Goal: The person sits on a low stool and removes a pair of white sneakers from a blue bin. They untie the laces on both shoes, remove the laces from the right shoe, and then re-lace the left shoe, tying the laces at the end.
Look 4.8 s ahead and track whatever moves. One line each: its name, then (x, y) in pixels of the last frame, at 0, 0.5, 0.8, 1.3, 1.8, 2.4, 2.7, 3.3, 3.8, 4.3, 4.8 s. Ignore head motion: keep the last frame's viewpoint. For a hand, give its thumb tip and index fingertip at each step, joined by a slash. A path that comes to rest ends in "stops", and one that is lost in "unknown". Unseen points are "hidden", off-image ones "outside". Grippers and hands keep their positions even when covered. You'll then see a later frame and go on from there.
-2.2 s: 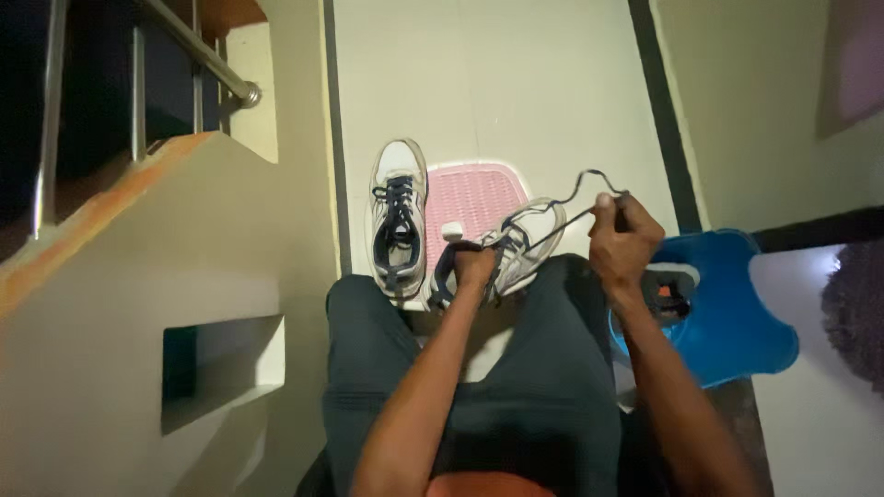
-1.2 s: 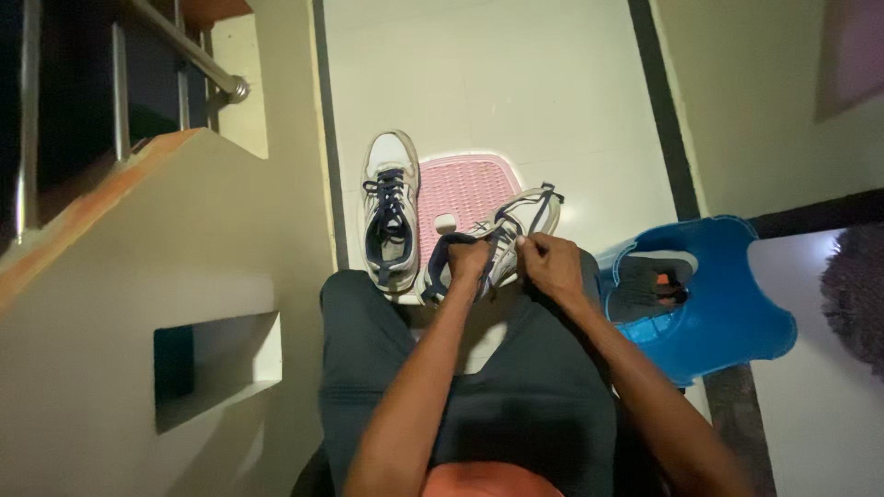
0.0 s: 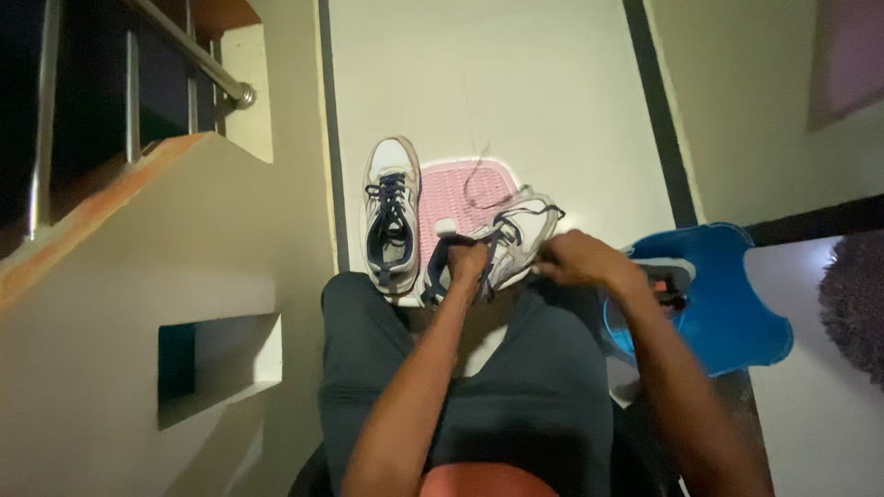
navy shoelace: (518, 214) (508, 194) (477, 186) (482, 208) (479, 210) (475, 212) (477, 214) (482, 211) (484, 216) stops
right hand: (536, 268)/(539, 258) (534, 183)/(536, 178) (482, 215)/(478, 207) (514, 239)/(530, 237) (518, 234)/(526, 238) (508, 248)/(518, 246) (519, 244)/(525, 247) (520, 252)/(530, 246) (523, 245)/(522, 248) (516, 257)/(526, 246) (522, 246)/(526, 244)

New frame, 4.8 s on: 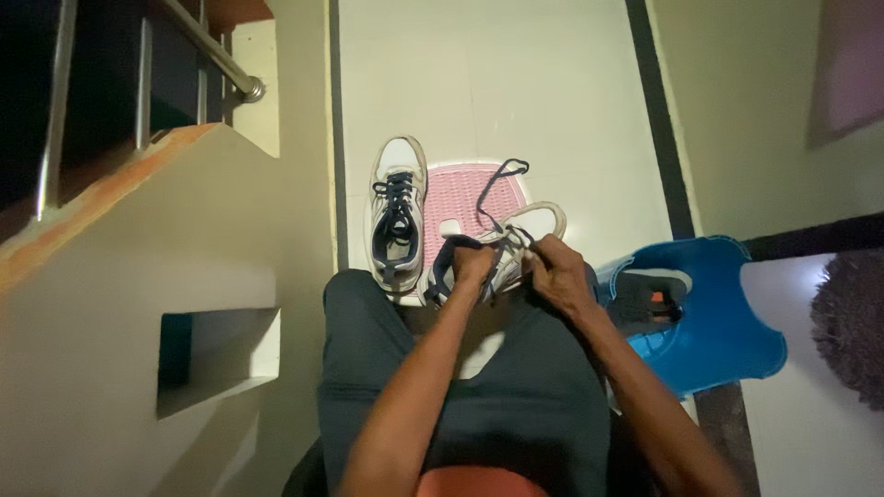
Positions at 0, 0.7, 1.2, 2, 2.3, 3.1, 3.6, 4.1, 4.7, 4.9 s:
navy shoelace: (496, 222) (499, 225) (509, 220) (520, 220) (519, 219) (526, 215) (542, 207) (557, 219) (578, 240) (603, 235)
right hand: (527, 250)/(531, 249) (531, 255)/(527, 250) (536, 247)/(535, 249) (549, 253)/(545, 251) (526, 275)/(539, 243) (540, 257)/(528, 252) (556, 239)/(554, 238) (532, 256)/(529, 251) (746, 272)/(732, 309) (750, 249)/(741, 281)

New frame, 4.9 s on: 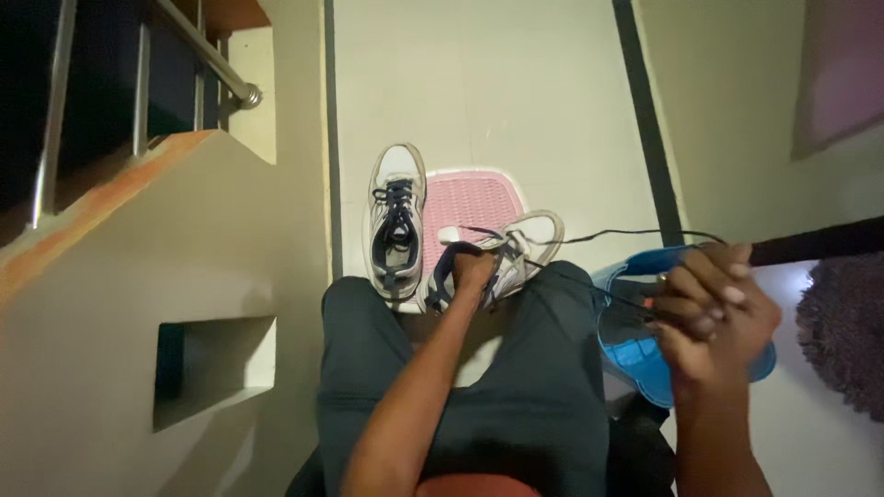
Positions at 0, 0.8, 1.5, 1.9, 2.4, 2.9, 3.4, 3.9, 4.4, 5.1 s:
white sneaker with navy trim: (496, 264) (493, 262) (497, 259) (497, 258) (496, 256) (496, 256) (608, 213) (757, 282) (793, 296) (696, 311)
navy shoelace: (601, 242) (530, 242) (534, 246) (546, 255) (590, 267) (567, 210) (619, 192) (757, 263) (854, 362) (768, 387)
left hand: (486, 254)/(484, 256) (485, 255)/(482, 261) (488, 253)/(485, 259) (489, 253)/(487, 256) (489, 248)/(486, 257) (494, 248)/(498, 248) (561, 223)/(581, 210) (713, 244)/(750, 260) (779, 321)/(776, 327) (734, 349)/(720, 332)
right hand: (746, 255)/(738, 287) (541, 262)/(549, 249) (542, 280)/(540, 286) (609, 340)/(609, 356) (761, 200)/(760, 200) (585, 216)/(584, 193) (589, 304)/(600, 301) (704, 382)/(699, 397) (862, 392)/outside (800, 369)/(784, 396)

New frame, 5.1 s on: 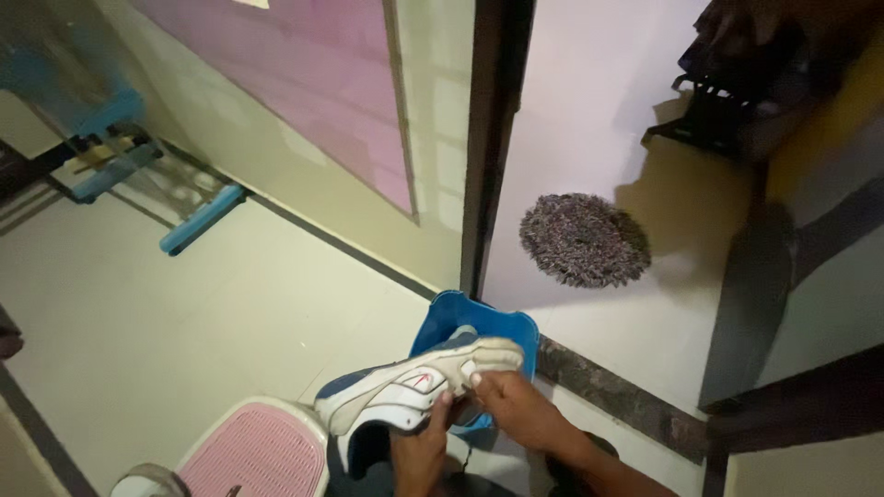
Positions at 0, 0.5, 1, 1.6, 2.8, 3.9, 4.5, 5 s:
white sneaker with navy trim: (410, 393) (419, 399) (415, 423) (434, 442) outside (290, 468) (232, 487) (232, 487)
navy shoelace: (470, 407) (496, 394) (533, 378) (552, 351) (347, 419) (261, 373) (389, 370) (362, 434)
left hand: (446, 396)/(440, 389) (451, 410)/(447, 394) (439, 431)/(438, 417) (463, 454)/(456, 441) (304, 466)/(305, 469) (287, 454)/(286, 459) (340, 438)/(298, 433) (378, 412)/(394, 417)
right hand: (469, 381)/(484, 402) (509, 366)/(531, 396) (619, 325)/(619, 344) (645, 239)/(662, 277) (283, 451)/(261, 447) (301, 303)/(297, 302) (429, 285)/(428, 270) (427, 275)/(428, 244)

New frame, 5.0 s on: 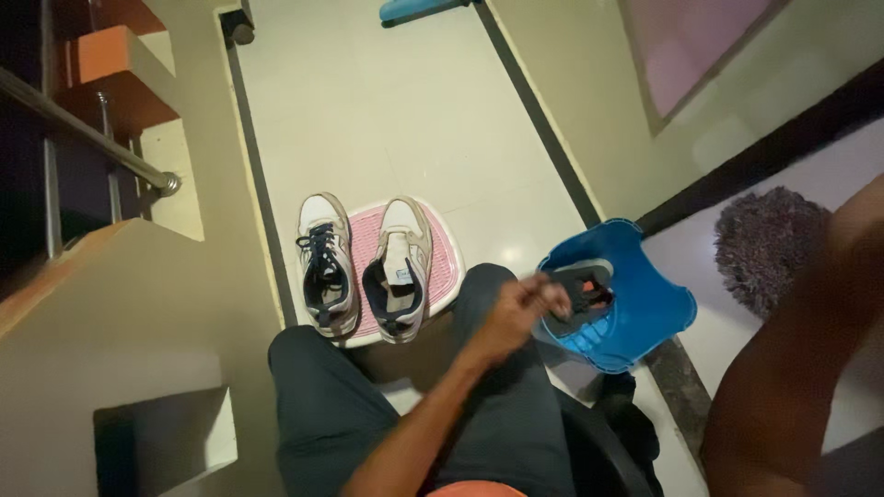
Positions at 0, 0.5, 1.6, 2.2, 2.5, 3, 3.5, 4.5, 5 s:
white sneaker with navy trim: (399, 269) (399, 269) (399, 269) (399, 269) (399, 269) (399, 269) (399, 269) (378, 256) (376, 257)
white sneaker with navy trim: (326, 265) (326, 265) (326, 265) (326, 265) (326, 265) (326, 265) (334, 257) (349, 289) (355, 289)
navy shoelace: (566, 304) (629, 303) (546, 279) (543, 260) stops
navy shoelace: (320, 247) (320, 247) (320, 247) (320, 247) (320, 247) (320, 247) (330, 244) (349, 276) (354, 280)
left hand: (554, 292)/(562, 304) (650, 281)/(656, 270) (527, 298)/(528, 280) (465, 367)/(470, 359) (464, 370)/(469, 362) (412, 331)/(411, 322) (367, 294)/(353, 290) (383, 299)/(381, 304) (343, 299)/(361, 296)
right hand: (706, 199)/(731, 167) (627, 291)/(637, 250) (542, 284)/(548, 287) (539, 317)/(548, 325) (539, 324)/(549, 331) (543, 322)/(551, 323) (506, 297)/(509, 282) (425, 325)/(406, 295) (427, 314)/(413, 291)

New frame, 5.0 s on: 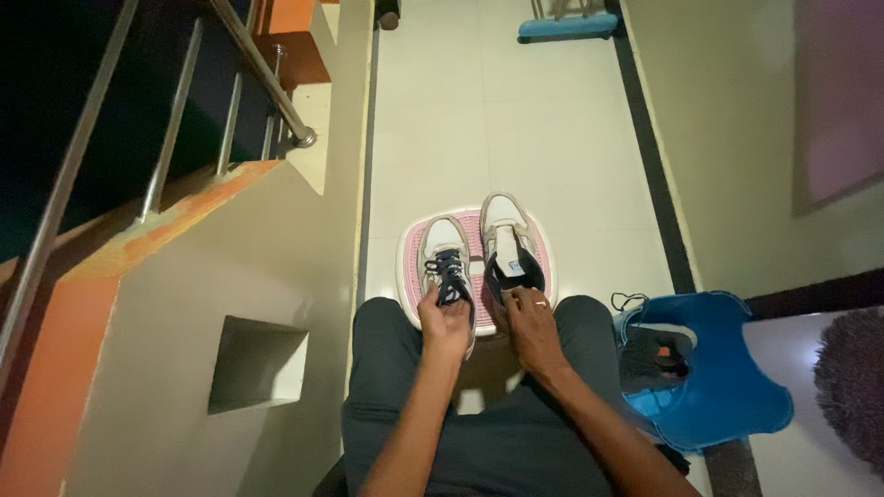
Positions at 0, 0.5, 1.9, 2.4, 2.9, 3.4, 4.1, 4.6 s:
white sneaker with navy trim: (446, 276) (452, 271) (457, 269) (466, 271) (466, 265) (466, 273) (459, 273) (454, 275)
navy shoelace: (447, 268) (466, 271) (479, 276) (488, 278) (458, 283) (469, 280) (467, 279) (461, 281)
left hand: (434, 283)/(448, 284) (419, 288)/(437, 270) (426, 287)/(454, 274) (438, 291)/(464, 277) (460, 300)/(467, 291) (448, 294)/(466, 289) (465, 305)/(463, 290) (458, 301)/(453, 286)
right hand: (515, 320)/(508, 294) (490, 311)/(496, 282) (491, 336)/(491, 303) (478, 324)/(490, 335) (451, 296)/(435, 267) (487, 294)/(485, 286) (477, 298)/(482, 288) (474, 295)/(478, 288)

